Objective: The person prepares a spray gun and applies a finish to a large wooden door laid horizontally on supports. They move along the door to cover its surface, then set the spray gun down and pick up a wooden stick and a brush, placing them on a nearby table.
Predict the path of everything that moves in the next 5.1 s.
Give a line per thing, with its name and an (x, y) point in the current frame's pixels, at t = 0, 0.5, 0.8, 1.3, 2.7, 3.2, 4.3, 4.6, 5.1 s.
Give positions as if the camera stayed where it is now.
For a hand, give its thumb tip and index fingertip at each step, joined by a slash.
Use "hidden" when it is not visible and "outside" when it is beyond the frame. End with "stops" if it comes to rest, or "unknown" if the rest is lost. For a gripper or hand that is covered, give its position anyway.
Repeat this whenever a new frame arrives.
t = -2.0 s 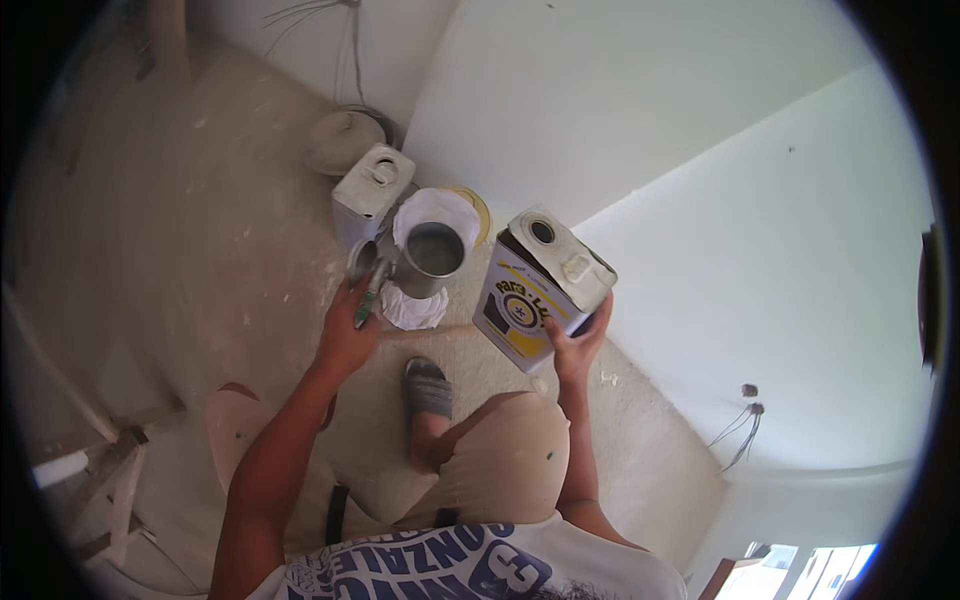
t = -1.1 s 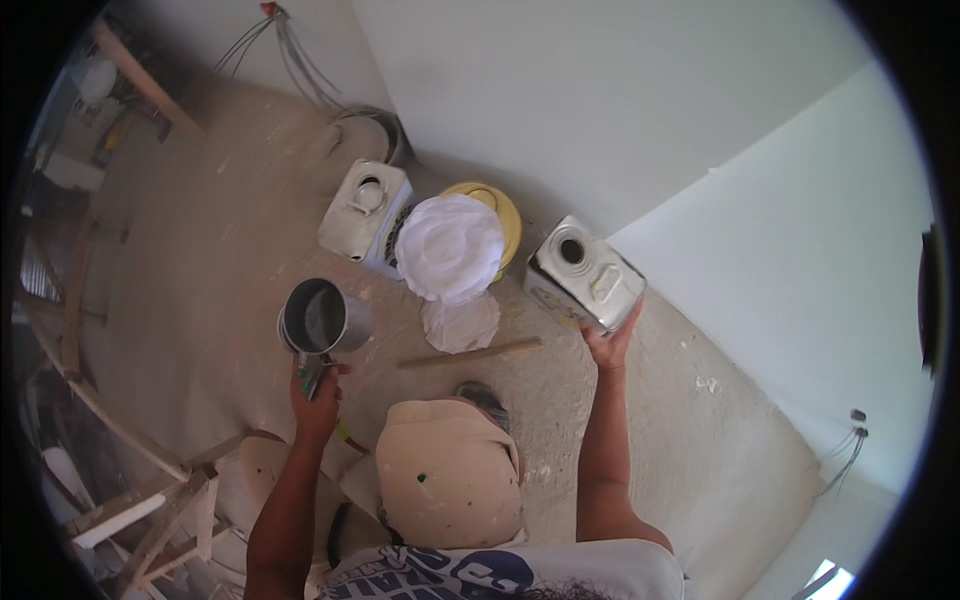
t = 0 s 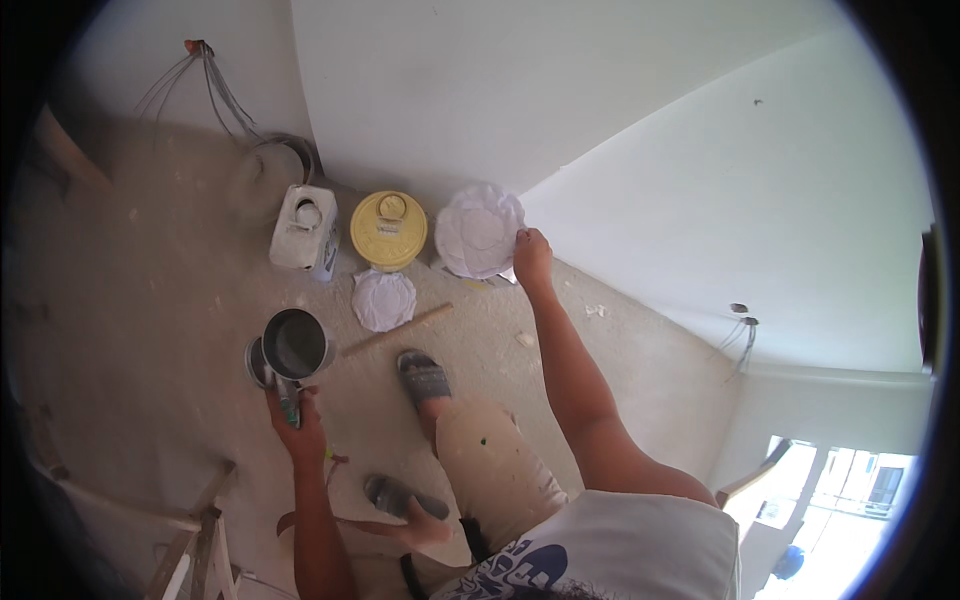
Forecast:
metal spray gun with cup: (288, 381) (366, 553) outside hidden hidden hidden hidden hidden hidden
round metal spray cup lid: (259, 360) (331, 520) outside hidden hidden hidden hidden hidden hidden
red air hose: (338, 465) outside hidden hidden hidden hidden hidden hidden hidden
left hand: (303, 398)/(278, 374) (377, 595)/(330, 562) outside unknown
right hand: (518, 228)/(520, 235) (287, 516)/(283, 477) outside unknown

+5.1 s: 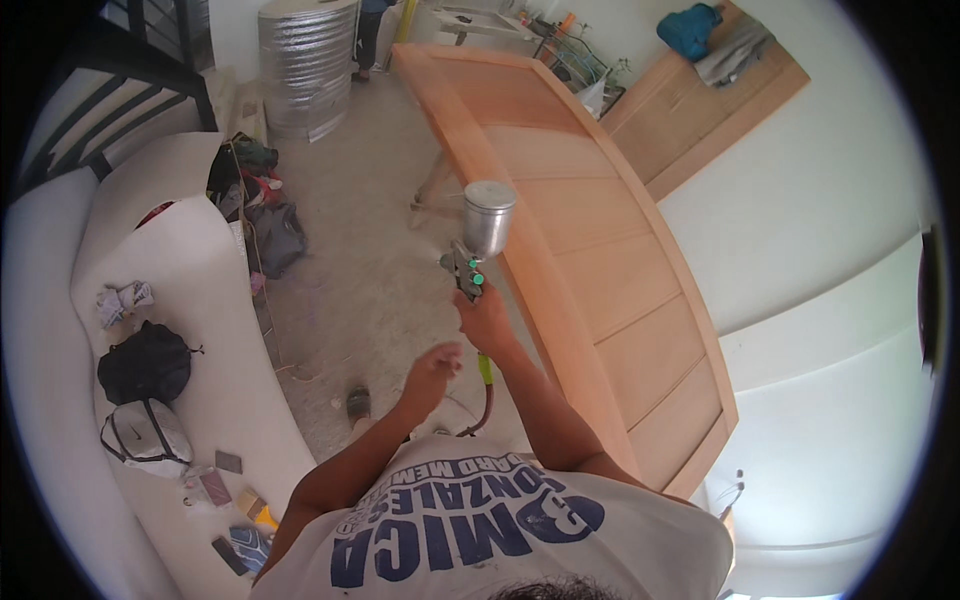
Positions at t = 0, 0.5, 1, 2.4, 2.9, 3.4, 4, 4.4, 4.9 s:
metal spray gun with cup: (471, 261) (453, 234) (487, 201) hidden hidden (294, 565) outside outside (571, 541)
round metal spray cup lid: (489, 195) (478, 172) (557, 142) hidden hidden hidden hidden hidden outside
red air hose: (483, 415) (444, 389) (391, 341) (268, 503) (279, 416) (266, 376) (284, 395) (289, 408) (368, 448)
left hand: (451, 358)/(459, 347) (449, 349)/(466, 347) (400, 368)/(425, 383) (274, 524)/(287, 570) (297, 502)/(301, 521) (288, 530)/(274, 561) (352, 522)/(400, 577) (323, 485)/(329, 519) (353, 459)/(368, 480)
right hand: (459, 292)/(468, 276) (437, 263)/(452, 251) (448, 225)/(466, 231) outside outside (331, 526)/(338, 539) (347, 592)/outside outside (526, 501)/(563, 527)

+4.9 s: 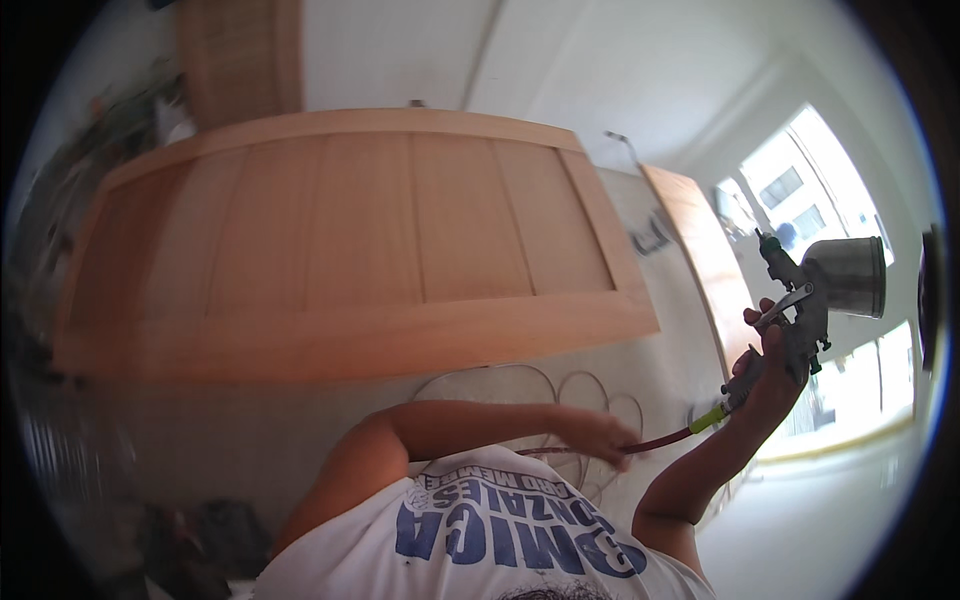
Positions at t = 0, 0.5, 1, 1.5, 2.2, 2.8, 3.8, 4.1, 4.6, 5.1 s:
metal spray gun with cup: (806, 300) (644, 92) (116, 160) (83, 320) (185, 147) (258, 122) (182, 123) (130, 217) (105, 303) (148, 196)
round metal spray cup lid: (878, 277) (727, 29) hidden (35, 280) (187, 93) (265, 70) (163, 90) (101, 182) (65, 276) (113, 162)
red air hose: (645, 446) (487, 373) (280, 426) (276, 440) (207, 366) (213, 347) (211, 297) (222, 373) (249, 429) (251, 354)
left hand: (626, 462)/(632, 451) (391, 444)/(386, 447) (256, 516)/(268, 519) (291, 535)/(307, 546) (225, 519)/(239, 531) (200, 488)/(203, 494) (188, 456)/(191, 452) (201, 520)/(207, 517) (244, 564)/(245, 557) (232, 521)/(232, 516)
right hand: (777, 319)/(780, 300) (624, 155)/(605, 125) (125, 211)/(129, 199) (99, 346)/(105, 331) (176, 173)/(186, 168) (244, 145)/(253, 137) (184, 137)/(189, 131) (137, 233)/(144, 225) (119, 318)/(125, 311) (156, 214)/(159, 208)

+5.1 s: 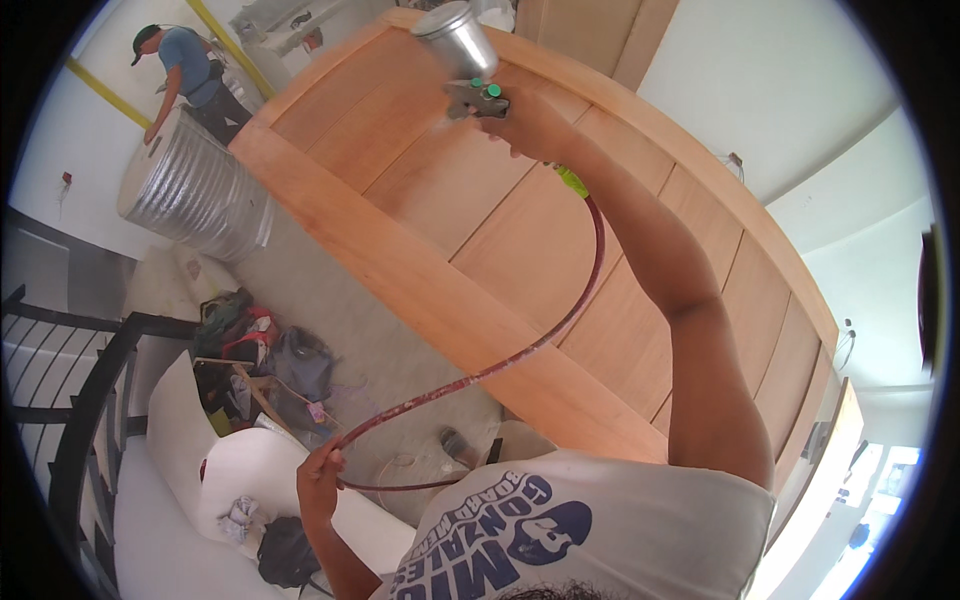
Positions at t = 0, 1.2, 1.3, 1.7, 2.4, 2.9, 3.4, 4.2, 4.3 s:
metal spray gun with cup: (474, 93) (598, 20) (598, 24) (501, 83) (501, 92) (609, 23) (568, 61) (481, 141) (498, 130)
round metal spray cup lid: (441, 18) outside outside (474, 14) (460, 18) outside outside (423, 59) (444, 46)
red air hose: (495, 369) (563, 250) (565, 254) (534, 367) (528, 374) (583, 254) (561, 342) (525, 433) (533, 424)
left hand: (337, 453)/(339, 442) (417, 377)/(417, 353) (399, 379)/(399, 357) (340, 439)/(339, 427) (359, 449)/(357, 433) (430, 375)/(431, 351) (364, 411)/(363, 397) (355, 472)/(355, 459) (360, 468)/(360, 455)
right hand: (476, 126)/(481, 116) (593, 32)/(598, 24) (593, 42)/(598, 37) (510, 113)/(517, 112) (511, 124)/(518, 119) (609, 43)/(610, 24) (572, 85)/(579, 87) (497, 182)/(509, 171) (510, 168)/(521, 157)

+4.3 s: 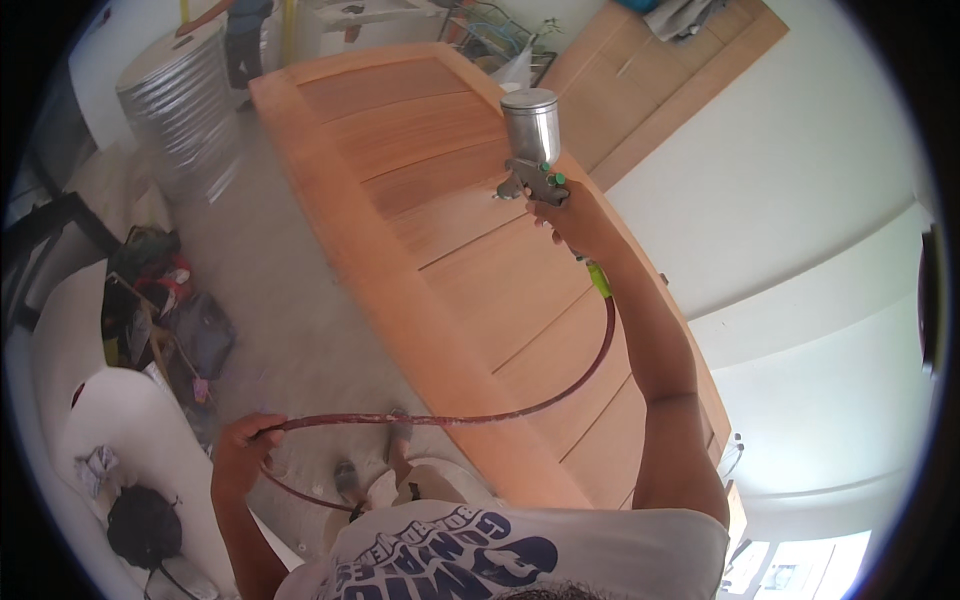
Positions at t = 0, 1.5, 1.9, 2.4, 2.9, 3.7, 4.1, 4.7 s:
metal spray gun with cup: (533, 175) (436, 293) (382, 516) (393, 535) (397, 451) (566, 200) (628, 170) (592, 199)
round metal spray cup lid: (530, 99) (421, 169) (347, 396) (366, 428) (403, 295) (571, 129) (636, 124) (600, 138)
red air hose: (487, 418) (448, 522) outside outside (420, 569) (514, 433) (564, 355) (523, 428)
left hand: (278, 437)/(282, 424) (283, 509)/(282, 494) (368, 541)/(381, 533) (390, 554)/(405, 551) (402, 545)/(400, 515) (367, 479)/(356, 477) (438, 429)/(427, 411) (316, 437)/(316, 423)
right hand: (531, 205)/(537, 203) (444, 346)/(445, 328) (374, 539)/(373, 493) (382, 562)/(385, 522) (389, 507)/(393, 470) (558, 224)/(562, 220) (621, 185)/(626, 172) (590, 224)/(592, 224)

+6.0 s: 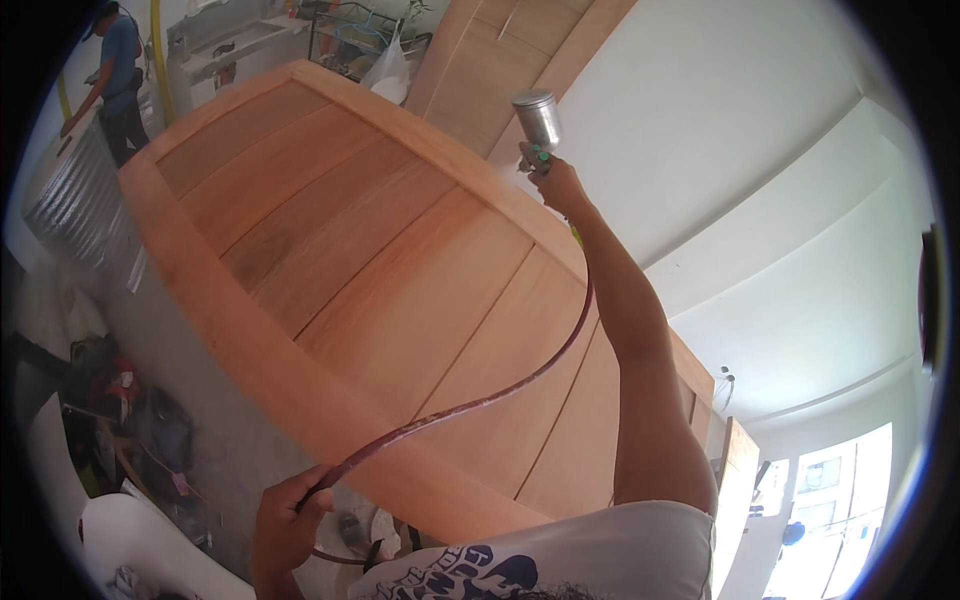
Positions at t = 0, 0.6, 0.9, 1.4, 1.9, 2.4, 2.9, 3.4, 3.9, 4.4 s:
metal spray gun with cup: (535, 153) (535, 167) (526, 168) (541, 177) (552, 179) (561, 186) (525, 183) (537, 189) (573, 169) (577, 181)
round metal spray cup lid: (533, 99) (526, 108) (503, 105) (526, 118) (550, 126) (555, 127) (503, 124) (526, 142) (572, 134) (576, 144)
red air hose: (487, 399) (534, 395) (592, 369) (566, 363) (511, 399) (534, 408) (560, 351) (556, 331) (569, 275) (577, 299)
left hand: (327, 494)/(330, 473) (303, 457)/(305, 443) (302, 440)/(303, 432) (339, 426)/(339, 416) (353, 486)/(360, 462) (317, 466)/(323, 453) (328, 359)/(332, 365) (381, 345)/(373, 350) (488, 276)/(473, 283) (437, 305)/(430, 310)
right hand: (532, 175)/(536, 163) (537, 190)/(541, 192) (537, 191)/(540, 199) (548, 199)/(550, 201) (549, 200)/(553, 189) (559, 207)/(559, 201) (534, 204)/(532, 207) (540, 207)/(539, 208) (571, 179)/(572, 177) (576, 193)/(575, 194)

